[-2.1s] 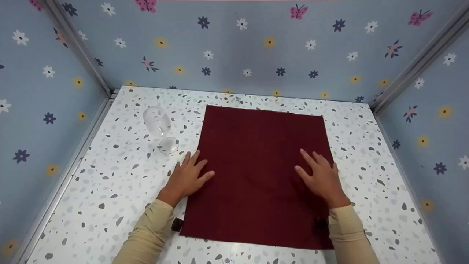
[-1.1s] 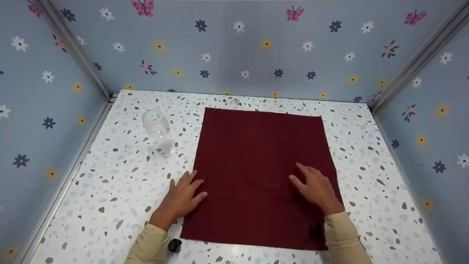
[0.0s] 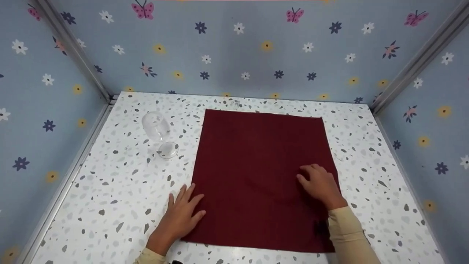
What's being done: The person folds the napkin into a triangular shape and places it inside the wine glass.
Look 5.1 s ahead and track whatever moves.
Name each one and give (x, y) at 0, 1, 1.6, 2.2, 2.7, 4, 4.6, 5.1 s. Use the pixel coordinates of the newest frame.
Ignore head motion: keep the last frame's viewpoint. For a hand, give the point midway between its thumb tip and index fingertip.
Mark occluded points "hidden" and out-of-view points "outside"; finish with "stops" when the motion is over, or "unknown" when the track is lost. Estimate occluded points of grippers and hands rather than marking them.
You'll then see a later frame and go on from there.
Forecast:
left hand: (200, 200) (196, 206) stops
right hand: (295, 168) (298, 149) (302, 145) (308, 140) (312, 137) (309, 133) (305, 133) (303, 137)

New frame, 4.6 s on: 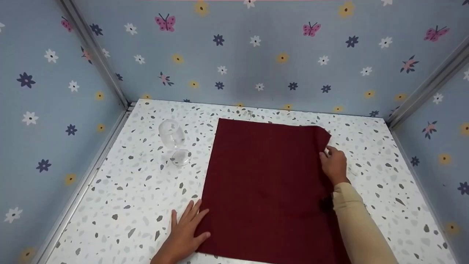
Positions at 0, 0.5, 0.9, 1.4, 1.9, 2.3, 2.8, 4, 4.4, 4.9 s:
right hand: (318, 146) (317, 149) (312, 152) (309, 153) (308, 155) (305, 155) (302, 155) (293, 163) (289, 166) (284, 171)

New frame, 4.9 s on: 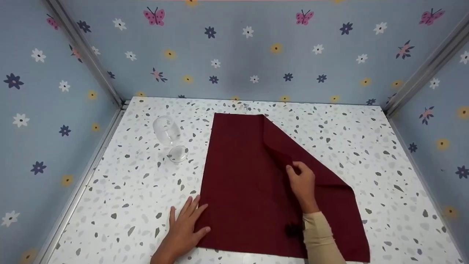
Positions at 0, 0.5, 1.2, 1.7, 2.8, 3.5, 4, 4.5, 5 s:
right hand: (282, 162) (284, 163) (281, 164) (277, 165) (262, 171) (255, 173) (248, 177) (240, 183) (233, 190)

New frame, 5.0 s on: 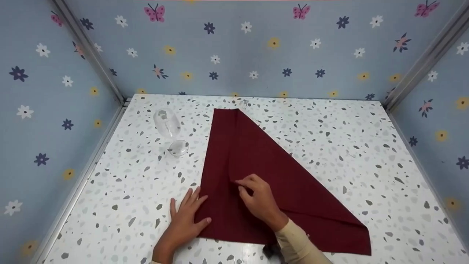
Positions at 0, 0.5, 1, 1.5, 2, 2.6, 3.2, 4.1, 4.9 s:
left hand: (204, 203) (204, 203) (202, 202) (202, 200) (201, 203) (199, 198) (197, 195) (198, 198) (198, 202)
right hand: (232, 181) (227, 186) (220, 193) (217, 198) (212, 204) (208, 210) (203, 217) (200, 223) (203, 228)

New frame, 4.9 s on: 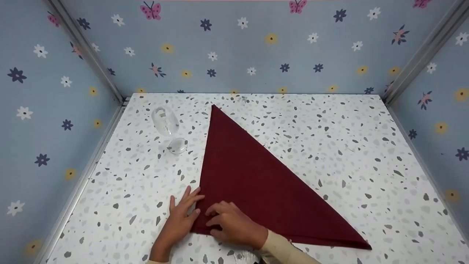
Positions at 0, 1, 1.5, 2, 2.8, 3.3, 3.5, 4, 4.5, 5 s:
dark red cloth napkin: (257, 188) (258, 189) (258, 189) (258, 189) (258, 188) (260, 185) (260, 184) (264, 180) stops
left hand: (198, 199) (200, 202) (199, 201) (200, 201) (201, 202) (207, 203) (208, 201) (213, 188) (215, 179) (218, 177)
right hand: (203, 224) (209, 222) (231, 203) (255, 188) (279, 181) (283, 176) (284, 175) (289, 171) (295, 175) (301, 176)

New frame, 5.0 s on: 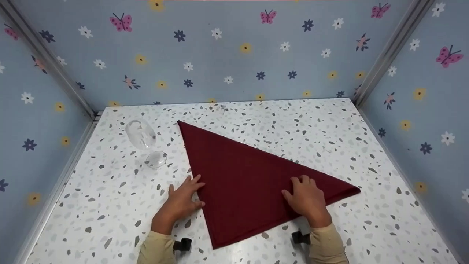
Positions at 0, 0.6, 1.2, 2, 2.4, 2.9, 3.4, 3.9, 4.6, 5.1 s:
dark red cloth napkin: (248, 185) (253, 176) (253, 173) (252, 170) (252, 170) (252, 166) stops
left hand: (199, 189) (211, 188) stops
right hand: (283, 181) (290, 171) (286, 176) (283, 173) (286, 177) (284, 175) (286, 175) (284, 178) (286, 174) (270, 190)

